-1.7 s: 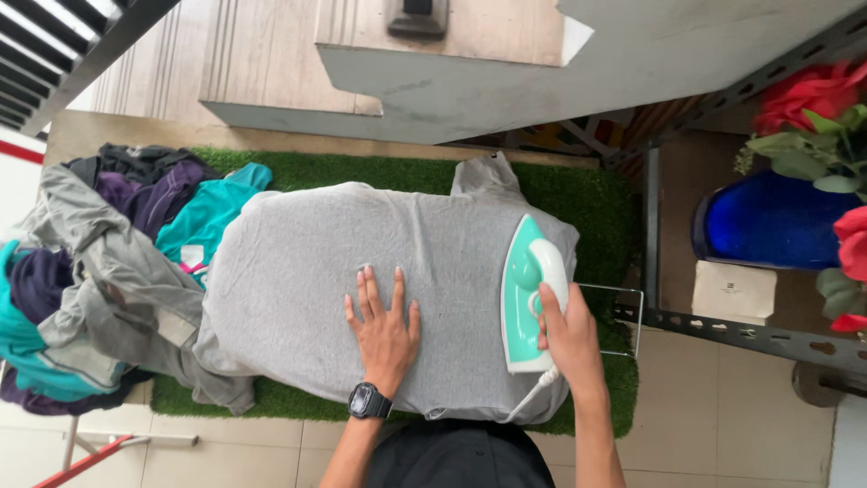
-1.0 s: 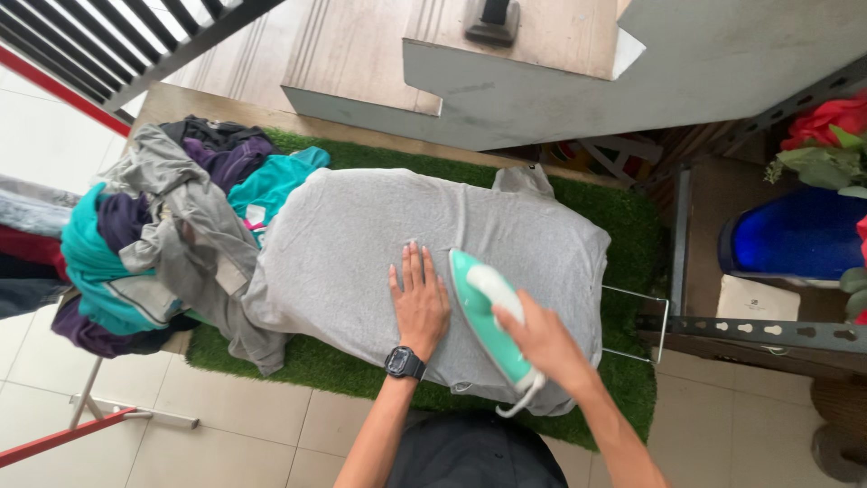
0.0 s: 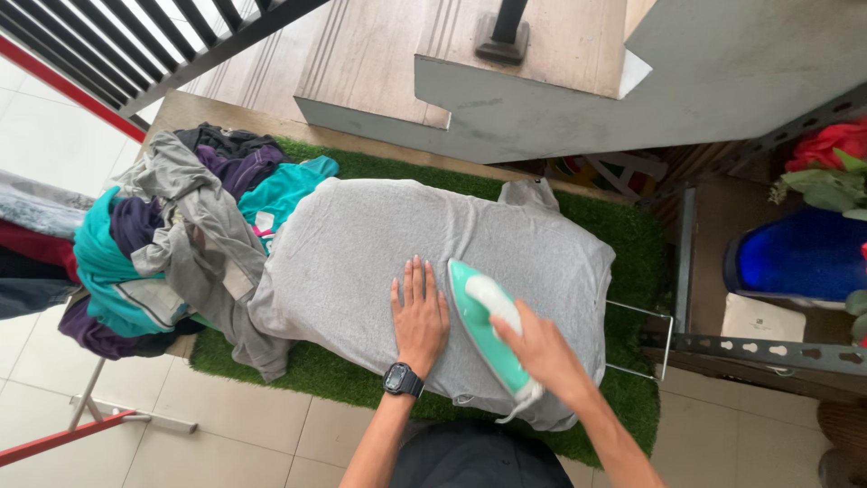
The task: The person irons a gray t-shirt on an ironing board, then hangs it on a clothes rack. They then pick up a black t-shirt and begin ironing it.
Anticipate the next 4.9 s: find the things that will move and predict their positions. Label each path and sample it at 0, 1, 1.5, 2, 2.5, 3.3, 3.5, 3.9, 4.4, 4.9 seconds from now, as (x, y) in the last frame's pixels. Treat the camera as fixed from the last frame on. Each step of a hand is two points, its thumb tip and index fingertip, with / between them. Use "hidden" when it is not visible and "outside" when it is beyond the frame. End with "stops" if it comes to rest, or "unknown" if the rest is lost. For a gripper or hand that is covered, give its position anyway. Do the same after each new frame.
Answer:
teal and white iron: (490, 329) (488, 272) (507, 295) (525, 256) (559, 371) (631, 302) (623, 369) (644, 382) (645, 338) (636, 329)
left hand: (440, 295)/(425, 264) (414, 309)/(395, 278) (414, 310)/(397, 277) (415, 309)/(401, 277) (420, 303)/(405, 272) (423, 306)/(408, 275) (423, 304)/(409, 273) (424, 305)/(410, 274) (423, 307)/(409, 277) (417, 307)/(403, 276)
right hand: (495, 320)/(503, 323) (490, 260)/(500, 263) (508, 282)/(515, 291) (528, 235)/(536, 247) (565, 362)/(573, 379) (661, 278)/(647, 289) (650, 359)/(637, 365) (677, 375)/(660, 381) (667, 326)/(655, 332) (642, 325)/(674, 315)

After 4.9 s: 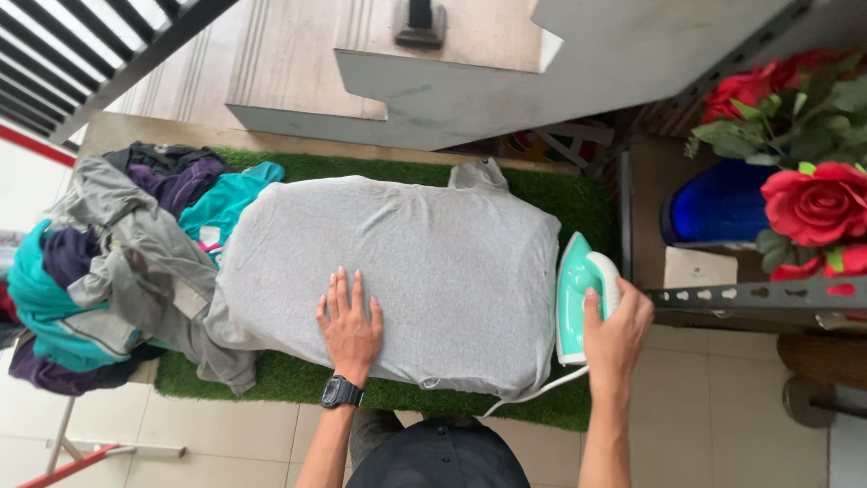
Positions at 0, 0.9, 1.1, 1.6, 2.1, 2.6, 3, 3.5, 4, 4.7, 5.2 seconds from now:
left hand: (374, 302)/(356, 273) (207, 347)/(198, 333) (162, 357)/(153, 346) (84, 376)/(65, 360) (17, 305)/(1, 289) outside outside outside outside outside outside
right hand: (588, 294)/(618, 281) (182, 348)/(183, 330) (132, 362)/(132, 344) (55, 373)/(56, 355) outside/(11, 267) outside outside (28, 199)/(35, 192) outside outside outside

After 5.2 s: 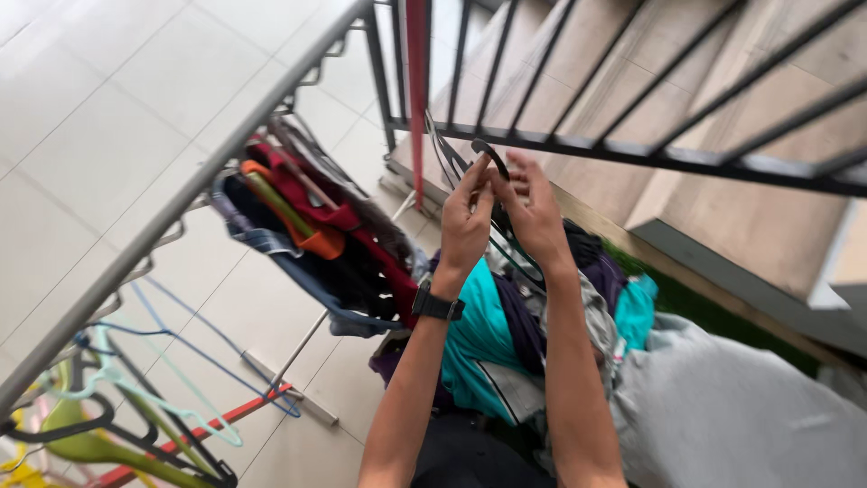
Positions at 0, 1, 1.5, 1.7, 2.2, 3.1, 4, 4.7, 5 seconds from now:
light gray t-shirt: (738, 413) (738, 413) (738, 413) (738, 413) (738, 413) (738, 413) (738, 413) outside outside
black plastic hanger: (490, 203) outside outside outside outside outside outside outside outside
left hand: (491, 181)/(490, 153) (706, 427)/(719, 419) (708, 422)/(720, 413) (728, 433)/(739, 424) outside outside outside outside outside
right hand: (500, 177)/(505, 154) (798, 460)/(761, 454) (797, 453)/(760, 447) (833, 483)/(793, 473) outside outside outside outside outside

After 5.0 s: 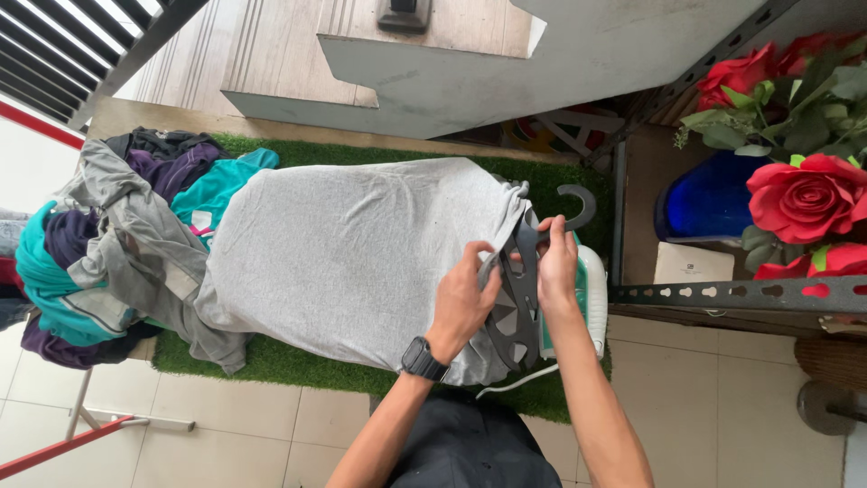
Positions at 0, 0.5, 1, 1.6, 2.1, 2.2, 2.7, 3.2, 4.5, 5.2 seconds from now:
light gray t-shirt: (368, 260) (364, 266) (362, 259) (369, 265) (375, 267) (377, 267) (376, 264) (373, 266) (113, 363) outside
black plastic hanger: (523, 271) (501, 265) (503, 217) (520, 245) (546, 228) (550, 225) (545, 199) (541, 212) outside outside
left hand: (495, 267)/(487, 250) (457, 336)/(442, 314) (468, 333)/(450, 303) (506, 340)/(498, 304) (505, 355)/(503, 327) (498, 352)/(495, 323) (479, 345)/(467, 322) (492, 330)/(477, 305) outside outside
right hand: (562, 217)/(543, 229) (545, 205)/(523, 214) (537, 188)/(514, 198) (543, 237)/(526, 240) (560, 219)/(542, 226) (567, 213)/(548, 223) (560, 190)/(541, 197) (542, 203)/(527, 208) outside outside

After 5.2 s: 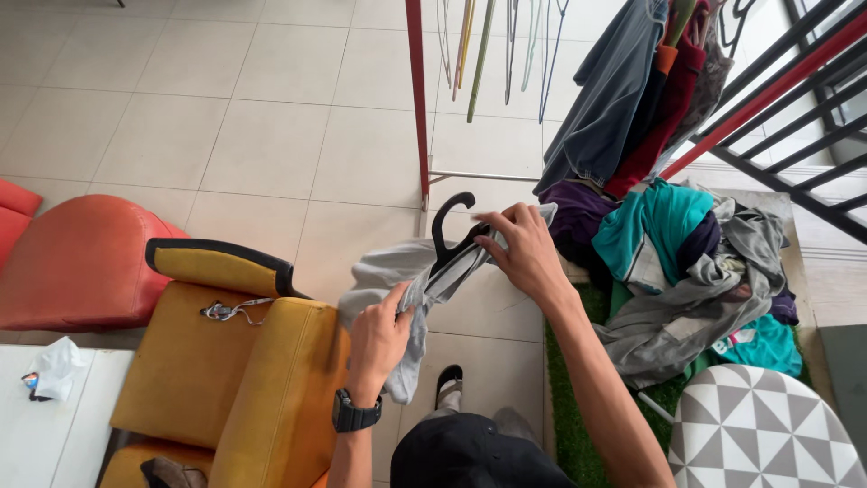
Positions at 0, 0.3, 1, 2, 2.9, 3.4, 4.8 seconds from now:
light gray t-shirt: (413, 285) (459, 245) (527, 207) (527, 129) (585, 45) (588, 11) outside
black plastic hanger: (458, 247) (490, 204) (541, 149) (574, 78) outside outside outside
left hand: (412, 306)/(408, 278) (429, 285)/(420, 254) (505, 262)/(499, 250) (535, 193)/(535, 174) (588, 120)/(573, 80) (587, 98)/(582, 55) (593, 46)/(593, 12)
right hand: (478, 237)/(478, 212) (506, 198)/(504, 187) (507, 195)/(516, 198) (557, 132)/(564, 110) (602, 24)/(612, 5) (615, 5)/outside outside

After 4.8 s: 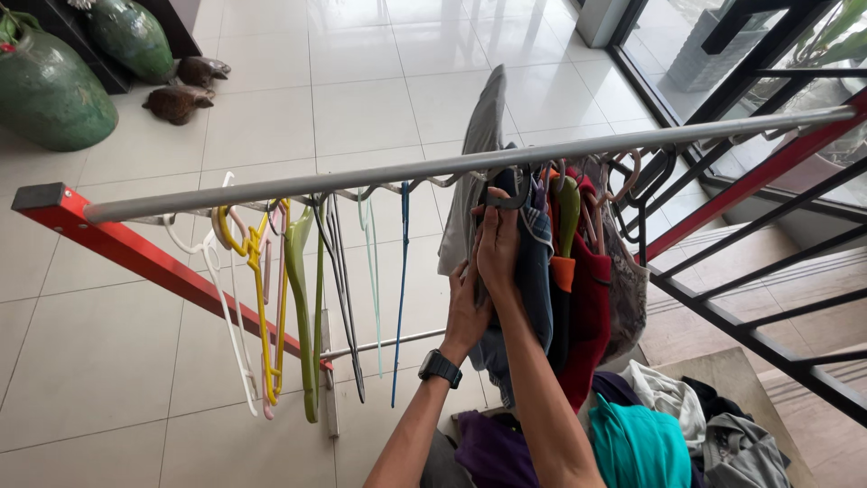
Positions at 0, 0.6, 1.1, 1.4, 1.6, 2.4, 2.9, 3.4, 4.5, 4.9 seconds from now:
light gray t-shirt: (471, 197) (462, 335) (462, 358) (474, 360) (467, 356) (419, 325) stops
black plastic hanger: (501, 197) (467, 302) (467, 302) hidden hidden hidden hidden hidden hidden hidden
gray printed garment: (742, 454) (742, 454) (742, 454) (742, 454) (742, 454) (742, 454) outside outside outside outside
left hand: (492, 294)/(476, 255) (518, 428)/(488, 383) (517, 476)/(503, 431) (491, 483)/(491, 450) (500, 461)/(500, 432) outside/(494, 458) outside/(536, 481) outside outside outside
right hand: (490, 211)/(490, 192) (482, 390)/(505, 351) (523, 454)/(533, 433) (558, 453)/(562, 436) (556, 451)/(563, 436) outside outside outside outside outside

